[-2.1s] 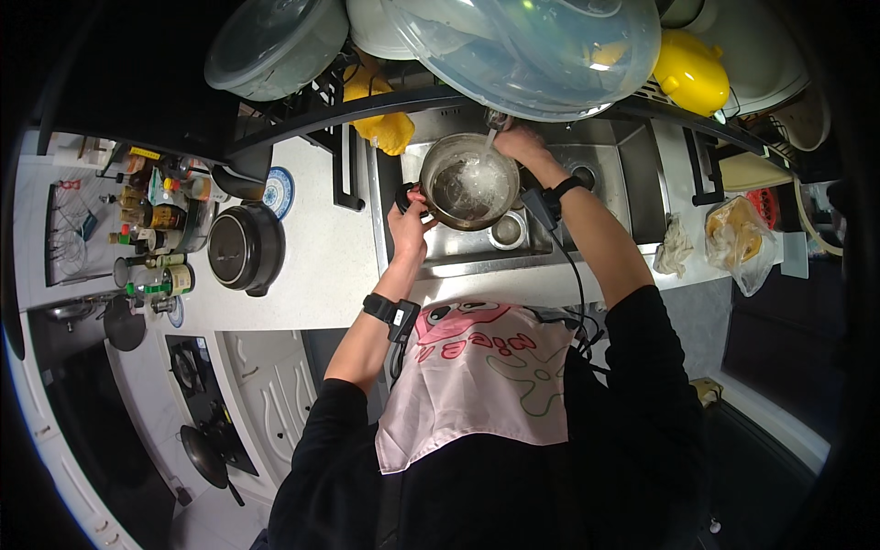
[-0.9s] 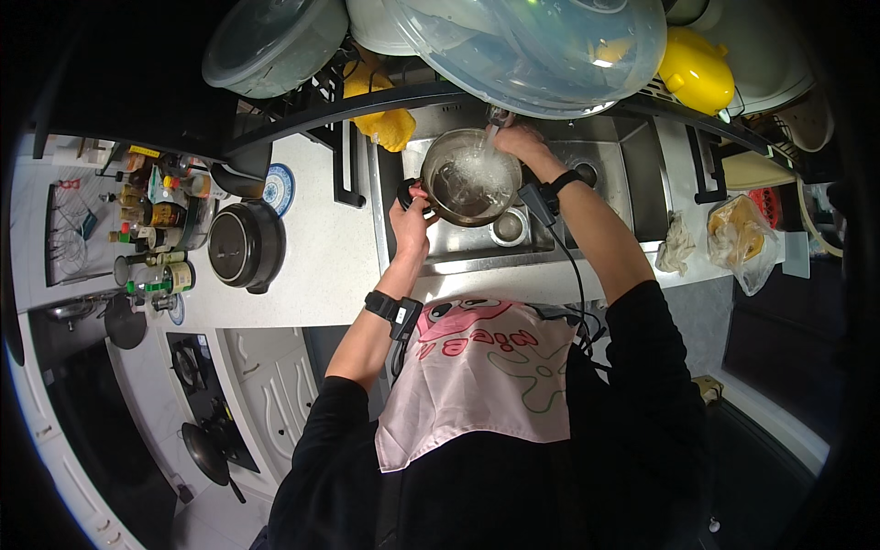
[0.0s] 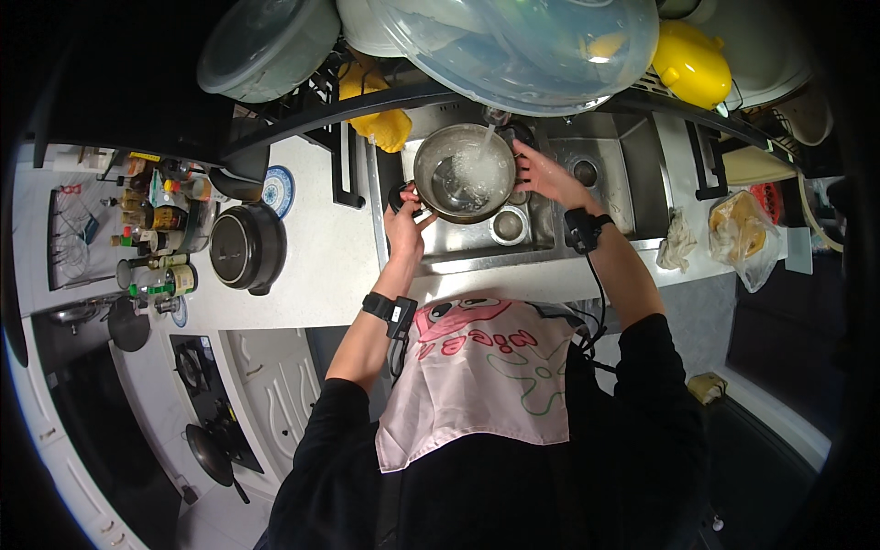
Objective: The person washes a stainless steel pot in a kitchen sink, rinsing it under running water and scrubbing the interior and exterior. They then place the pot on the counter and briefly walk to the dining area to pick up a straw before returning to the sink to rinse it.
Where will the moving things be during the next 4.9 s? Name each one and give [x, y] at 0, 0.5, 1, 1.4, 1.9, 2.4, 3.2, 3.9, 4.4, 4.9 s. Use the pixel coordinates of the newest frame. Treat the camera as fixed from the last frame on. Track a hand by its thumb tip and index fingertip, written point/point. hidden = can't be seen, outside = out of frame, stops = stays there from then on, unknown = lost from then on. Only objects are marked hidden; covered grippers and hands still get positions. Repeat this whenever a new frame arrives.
stainless steel pot with black handles: [465, 173] [478, 177] [482, 198] [474, 198] [468, 194] [486, 193] [508, 164] stops
left hand: [416, 205]/[416, 190] [433, 195]/[431, 196] [452, 215]/[457, 227] [456, 223]/[461, 226] [451, 223]/[445, 219] [458, 209]/[460, 211] [500, 231]/[470, 194] [507, 231]/[471, 196] stops
right hand: [517, 142]/[503, 151] [515, 177]/[508, 181] [513, 199]/[508, 206] [506, 192]/[501, 202] [533, 171]/[521, 183] [537, 183]/[525, 172] [568, 166]/[555, 152] [568, 161]/[556, 152] [566, 155]/[560, 148] [564, 154]/[552, 146]

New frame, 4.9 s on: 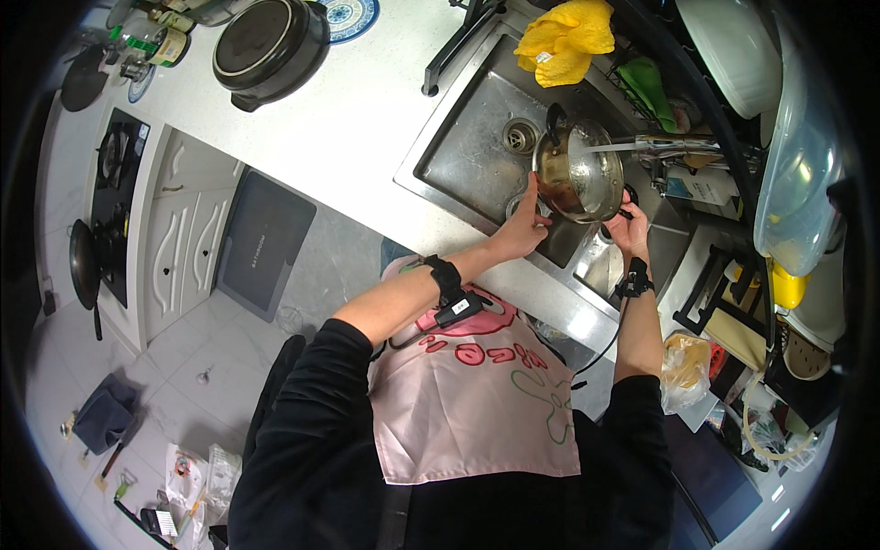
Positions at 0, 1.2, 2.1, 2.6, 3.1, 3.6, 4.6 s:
stainless steel pot with black handles: [577, 172] [580, 174] [566, 169] [543, 175] stops
left hand: [542, 229]/[527, 171] [544, 230]/[532, 170] [529, 149]/[522, 164] [507, 135]/[505, 151] [502, 141]/[502, 158] [504, 139]/[504, 157] [506, 135]/[512, 159]
right hand: [623, 205]/[620, 190] [625, 209]/[619, 188] [609, 202]/[600, 177] [595, 206]/[589, 188] [591, 213]/[585, 192] stops

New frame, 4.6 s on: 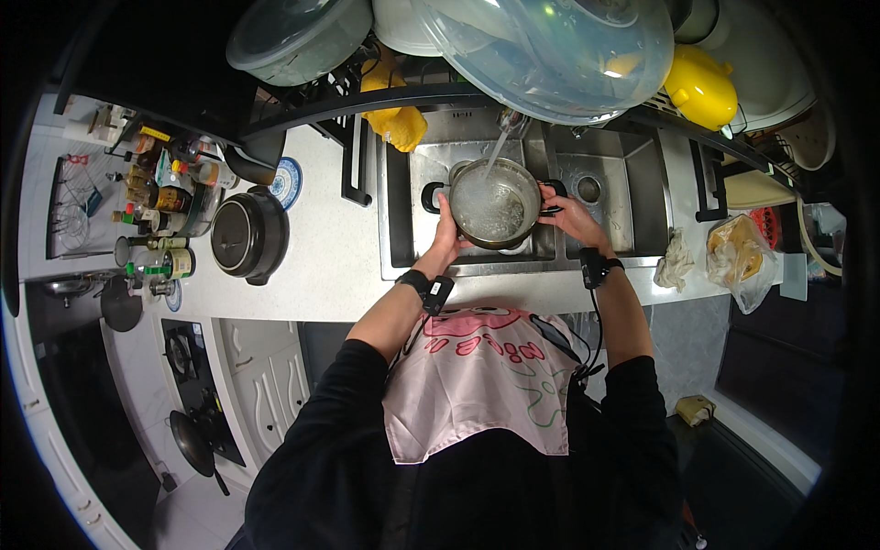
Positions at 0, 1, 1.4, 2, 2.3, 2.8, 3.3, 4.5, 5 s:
left hand: [439, 192]/[467, 202] [440, 195]/[467, 204] [439, 197]/[467, 205] [438, 197]/[465, 204] [439, 196]/[465, 206] [439, 198]/[467, 205] [440, 198]/[470, 207] [439, 193]/[467, 203] [434, 177]/[454, 187]

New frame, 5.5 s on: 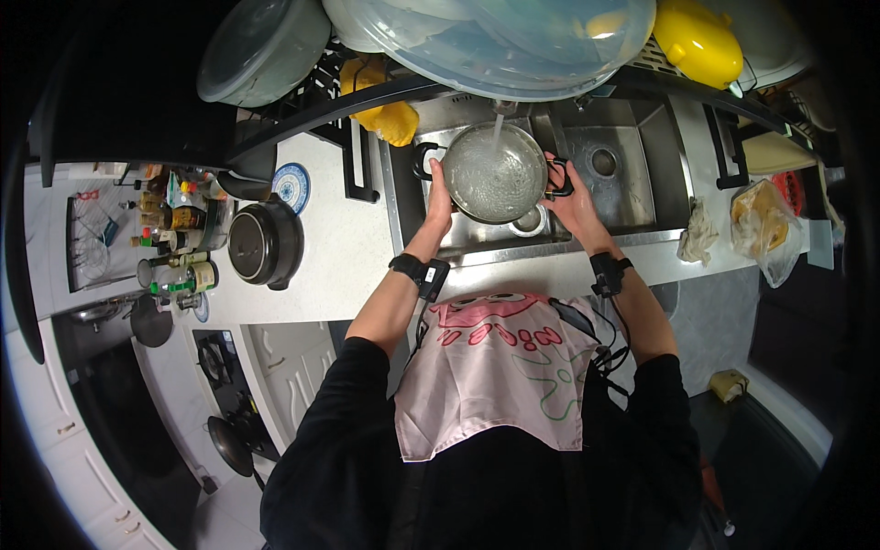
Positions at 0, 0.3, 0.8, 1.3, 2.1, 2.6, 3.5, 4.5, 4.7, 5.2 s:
stainless steel pot with black handles: [494, 173] [492, 173] [491, 176] [490, 181] [484, 180] [486, 176] [479, 175] [475, 177] [476, 178] [486, 177]
right hand: [569, 163]/[546, 154] [567, 164]/[543, 157] [565, 167]/[541, 162] [563, 172]/[539, 168] [558, 173]/[533, 169] [557, 172]/[541, 168] [551, 174]/[540, 169] [534, 186]/[532, 181] [535, 188]/[534, 181] [543, 184]/[544, 175]

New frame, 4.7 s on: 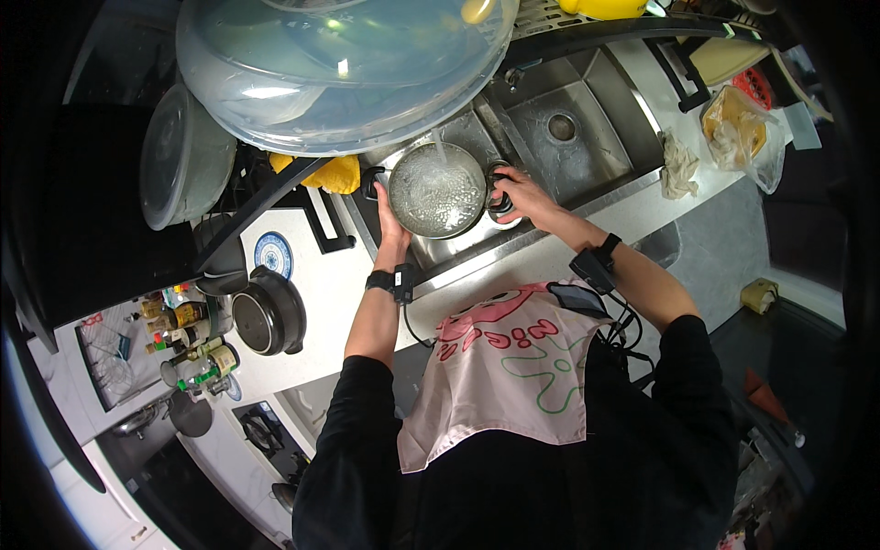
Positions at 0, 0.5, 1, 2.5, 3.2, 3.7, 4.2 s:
stainless steel pot with black handles: [437, 191] [446, 188] [427, 221] [391, 268] [390, 251] [421, 175] [409, 168]
left hand: [374, 184]/[407, 178] [382, 185]/[420, 177] [361, 220]/[392, 213] [324, 258]/[353, 256] [325, 252]/[350, 248] [353, 185]/[387, 173] [336, 174]/[368, 160]
right hand: [496, 182]/[494, 174] [500, 177]/[500, 166] [487, 201]/[484, 192] [463, 230]/[450, 224] [460, 212]/[446, 204] [480, 146]/[474, 129] [458, 124]/[447, 123]

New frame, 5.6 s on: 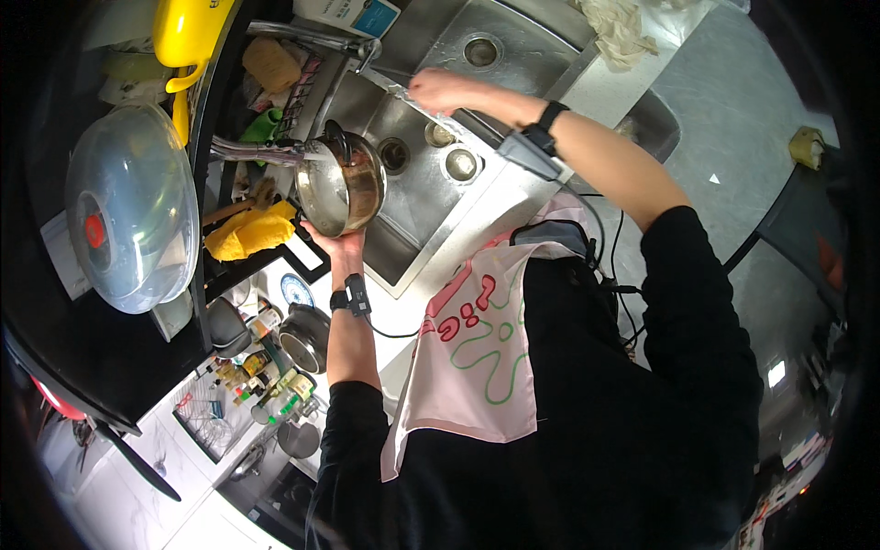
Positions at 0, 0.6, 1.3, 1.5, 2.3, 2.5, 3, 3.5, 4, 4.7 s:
stainless steel pot with black handles: [340, 183] [361, 169] [390, 119] stops
left hand: [301, 222]/[325, 196] [322, 223]/[343, 188] [362, 172]/[377, 167] [360, 172]/[380, 168] [363, 170]/[378, 166] [361, 171]/[375, 166] [365, 167]/[377, 162] stops
right hand: [412, 94]/[424, 106] [411, 107]/[425, 104] [411, 50]/[416, 81] [416, 54]/[420, 83] [419, 60]/[419, 87] stops

